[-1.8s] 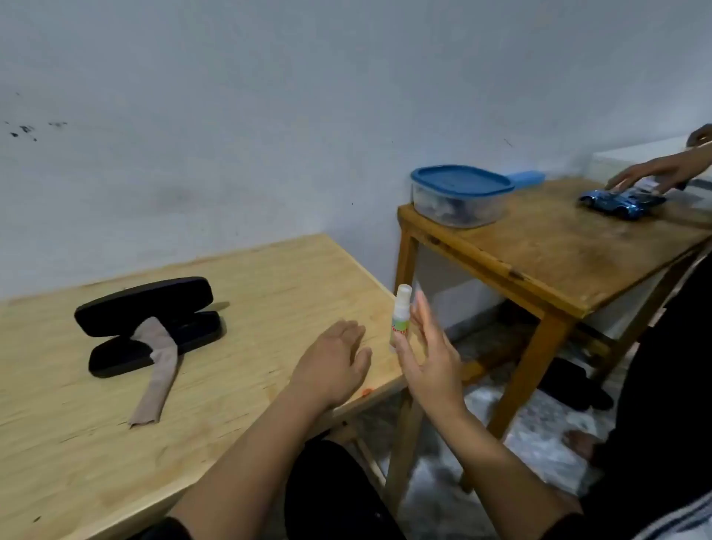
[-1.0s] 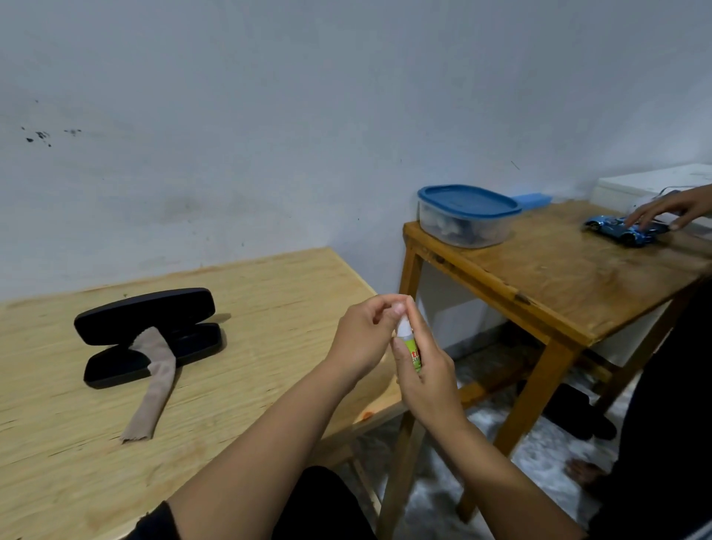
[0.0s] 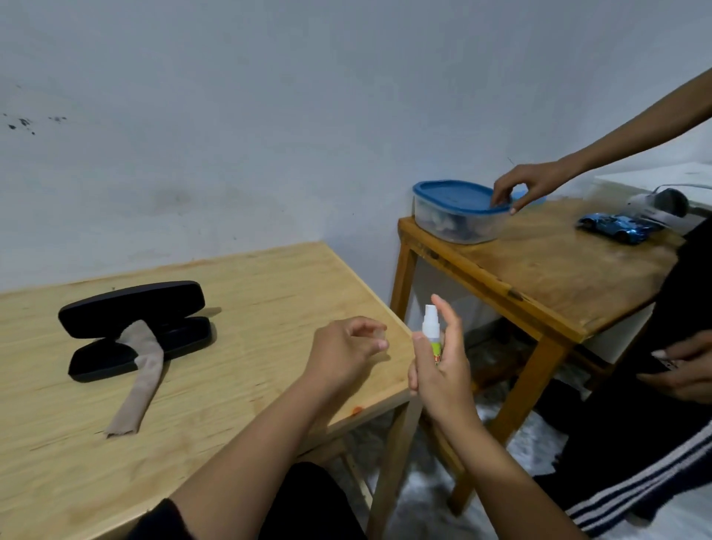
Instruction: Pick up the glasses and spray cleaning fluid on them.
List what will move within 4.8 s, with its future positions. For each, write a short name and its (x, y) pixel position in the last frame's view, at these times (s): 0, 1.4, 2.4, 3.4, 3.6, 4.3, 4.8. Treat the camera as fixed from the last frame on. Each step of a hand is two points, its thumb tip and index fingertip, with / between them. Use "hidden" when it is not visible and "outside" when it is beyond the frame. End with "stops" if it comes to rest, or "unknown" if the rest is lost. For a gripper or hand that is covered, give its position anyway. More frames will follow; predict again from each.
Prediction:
small spray bottle with green label: (433, 337) (369, 304) outside outside outside outside outside
left hand: (387, 338)/(387, 326) (282, 300)/(264, 285) outside outside outside outside outside
right hand: (416, 327)/(425, 293) (353, 292)/(350, 269) outside outside outside outside outside

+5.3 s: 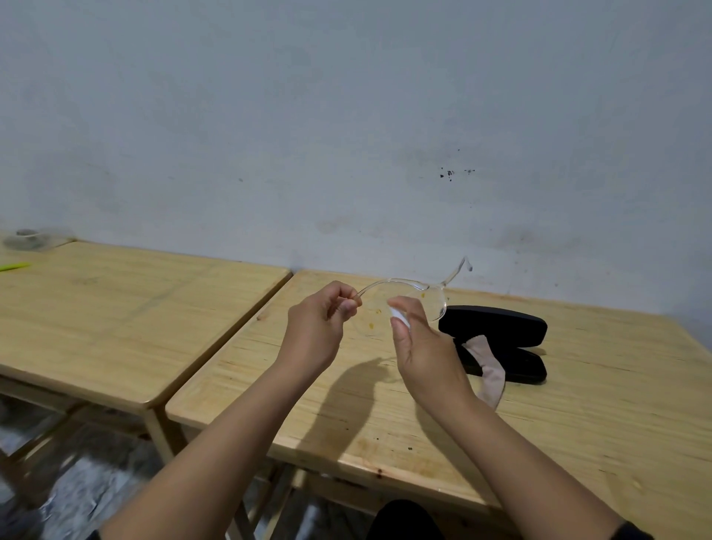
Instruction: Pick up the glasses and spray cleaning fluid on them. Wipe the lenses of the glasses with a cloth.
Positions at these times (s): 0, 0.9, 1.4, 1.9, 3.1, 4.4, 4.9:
small spray bottle with green label: (403, 326) (413, 350) (410, 347) (438, 344) outside outside outside
clear-framed glasses: (400, 305) (396, 284) (386, 283) (372, 282) (604, 331) (479, 294) (377, 312)
beige cleaning cloth: (491, 371) (491, 371) (491, 371) (491, 371) (491, 371) (491, 371) (482, 398)
left hand: (349, 299)/(360, 305) (338, 286)/(353, 290) (332, 285)/(345, 289) (325, 285)/(336, 288) (582, 323)/(605, 336) (450, 289)/(458, 294) (336, 311)/(348, 316)
right hand: (392, 317)/(388, 298) (415, 311)/(403, 305) (406, 327)/(400, 298) (439, 325)/(443, 297) outside (622, 369)/(624, 343) (475, 353)/(462, 344)

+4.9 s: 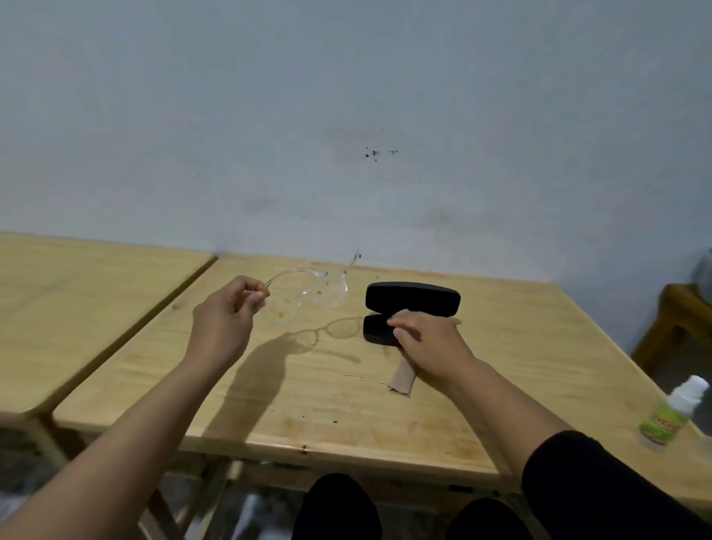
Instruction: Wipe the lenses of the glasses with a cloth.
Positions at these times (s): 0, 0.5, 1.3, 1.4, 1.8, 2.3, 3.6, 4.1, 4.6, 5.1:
clear-framed glasses: (306, 294) (307, 297) (330, 313) (338, 313) (371, 320) (377, 325) (397, 325) (401, 320) (405, 322) (424, 320)
beige cleaning cloth: (405, 367) (408, 366) (398, 345) (397, 327) (391, 308) (395, 316) (425, 313) (425, 306) (432, 317) (441, 309)
left hand: (257, 293)/(269, 297) (262, 296)/(273, 298) (288, 309)/(297, 313) (296, 311)/(306, 315) (328, 321)/(337, 324) (328, 321)/(339, 325) (347, 324)/(357, 329) (347, 320)/(358, 327) (351, 319)/(363, 326) (371, 319)/(381, 325)
right hand: (398, 326)/(387, 319) (398, 329)/(395, 313) (413, 337)/(409, 339) (412, 326)/(409, 330) (405, 308)/(402, 313) (416, 318)/(402, 314) (434, 313)/(440, 308) (440, 305)/(440, 300) (448, 318)/(443, 317) (456, 311)/(457, 303)

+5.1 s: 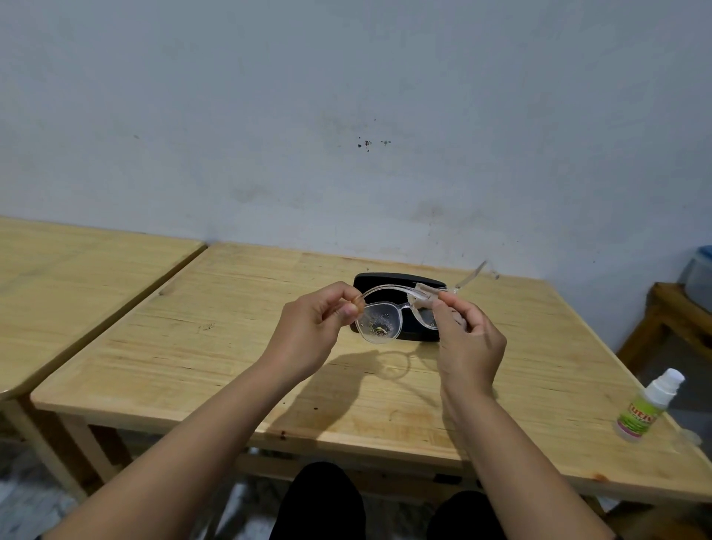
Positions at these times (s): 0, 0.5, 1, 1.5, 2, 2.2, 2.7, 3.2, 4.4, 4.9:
clear-framed glasses: (406, 308) (407, 300) (383, 316) (418, 317) (404, 311) (398, 315) (389, 315) (415, 312) (369, 305) (373, 316)
beige cleaning cloth: (424, 297) (404, 297) (402, 348) (437, 299) (402, 319) (403, 326) (420, 328) (425, 299) (380, 355) (366, 357)
left hand: (353, 306)/(363, 312) (350, 300)/(361, 303) (330, 298)/(338, 308) (360, 317)/(372, 327) (348, 305)/(355, 315) (336, 298)/(345, 308) (329, 301)/(339, 311) (340, 321)/(369, 325) (321, 309)/(328, 313) (325, 315)/(334, 320)
right hand: (440, 300)/(440, 293) (422, 300)/(418, 289) (412, 330)/(399, 335) (456, 305)/(455, 292) (417, 305)/(408, 308) (412, 312)/(406, 329) (428, 321)/(428, 319) (441, 303)/(438, 293) (395, 356)/(391, 344) (371, 367)/(374, 343)

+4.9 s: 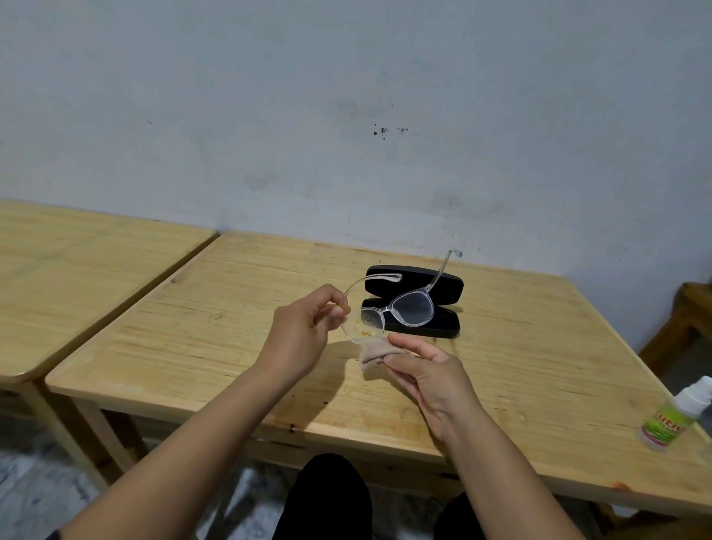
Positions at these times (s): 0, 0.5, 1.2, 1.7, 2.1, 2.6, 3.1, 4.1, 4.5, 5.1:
clear-framed glasses: (386, 311) (402, 322) (414, 319) (425, 313) (413, 315) (416, 304) (418, 312) (440, 301) (416, 313) (423, 294)
beige cleaning cloth: (377, 352) (388, 334) (379, 327) (386, 313) (362, 335) (397, 320) (370, 329) (403, 314) (370, 342) (411, 321)
left hand: (336, 308)/(345, 314) (351, 319)/(363, 326) (362, 314)/(371, 321) (366, 315)/(380, 320) (346, 306)/(363, 311) (358, 325)/(376, 333) (347, 314)/(373, 317) (365, 323)/(391, 323) (337, 312)/(366, 312) (354, 326)/(383, 325)
right hand: (383, 363)/(386, 338) (394, 340)/(399, 330) (388, 331)/(385, 321) (390, 323)/(387, 307) (369, 331)/(360, 332) (415, 321)/(413, 305) (368, 327)/(366, 319) (405, 312)/(409, 299) (369, 333)/(363, 329) (417, 315)/(421, 300)

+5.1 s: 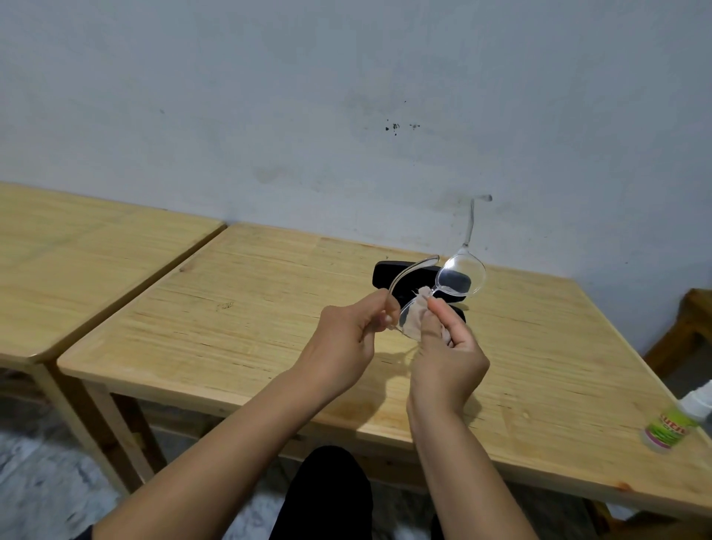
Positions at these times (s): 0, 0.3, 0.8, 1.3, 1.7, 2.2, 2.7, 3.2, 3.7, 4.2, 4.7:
clear-framed glasses: (434, 289) (436, 292) (427, 307) (420, 298) (420, 299) (422, 296) (426, 296) (425, 295) (446, 293) (448, 287) (418, 301)
beige cleaning cloth: (421, 315) (417, 313) (386, 334) (388, 323) (389, 323) (399, 316) (393, 323) (384, 324) (408, 314) (421, 302) (377, 328)
left hand: (364, 319)/(393, 319) (364, 315)/(396, 314) (348, 302)/(378, 301) (345, 300)/(373, 297) (345, 304)/(374, 303) (349, 312)/(377, 307) (353, 307)/(381, 306) (345, 301)/(371, 299) (370, 308)/(400, 306) (364, 302)/(398, 297) (334, 289)/(367, 287)
right hand: (426, 310)/(431, 295) (426, 310)/(424, 293) (383, 316)/(378, 314) (392, 321)/(392, 309) (391, 322)/(398, 306) (402, 319)/(413, 303) (400, 319)/(396, 298) (390, 315)/(385, 306) (409, 307)/(415, 291) (425, 297)/(430, 281) (377, 314)/(369, 305)

